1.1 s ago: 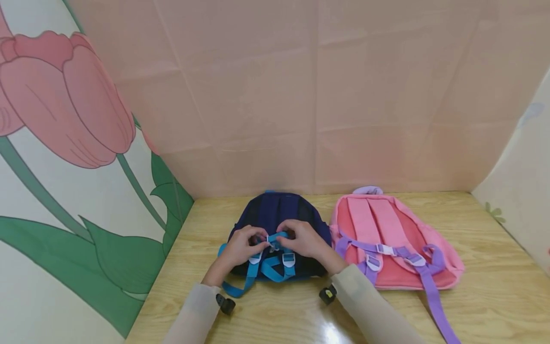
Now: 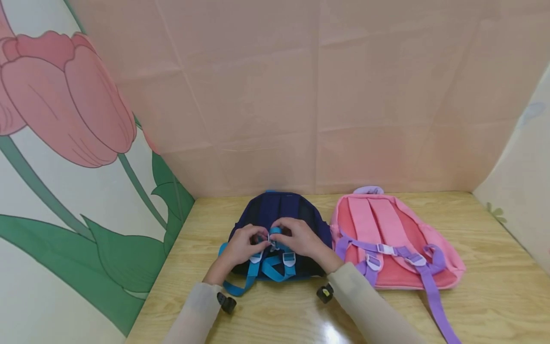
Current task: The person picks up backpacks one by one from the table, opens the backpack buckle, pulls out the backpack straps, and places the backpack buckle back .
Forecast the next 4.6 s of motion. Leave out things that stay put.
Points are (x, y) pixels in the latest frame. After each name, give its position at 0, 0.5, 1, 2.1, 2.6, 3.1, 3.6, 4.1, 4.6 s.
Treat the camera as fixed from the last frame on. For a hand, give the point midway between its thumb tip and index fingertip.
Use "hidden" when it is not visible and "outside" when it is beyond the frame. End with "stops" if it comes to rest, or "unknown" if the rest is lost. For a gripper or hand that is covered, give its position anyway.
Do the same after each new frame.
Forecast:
right hand: (281, 234) (286, 236) (291, 235) (292, 243) (285, 243) stops

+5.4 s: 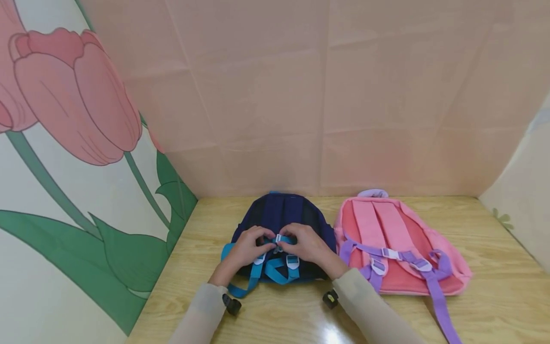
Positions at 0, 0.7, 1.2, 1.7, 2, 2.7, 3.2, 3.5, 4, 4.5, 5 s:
right hand: (289, 241) (295, 242) (299, 243) (302, 243) (305, 243) (308, 243) (314, 244) (315, 244) (318, 245) (321, 247) (323, 248)

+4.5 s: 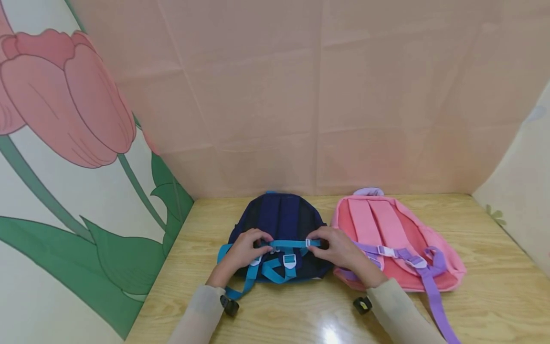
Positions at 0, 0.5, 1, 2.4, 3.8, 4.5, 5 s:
left hand: (282, 246) (283, 247) (284, 248) (286, 248) (351, 243) (390, 250) (395, 254)
right hand: (318, 246) (320, 248) (320, 249) (321, 248) (381, 243) (401, 250) (399, 252)

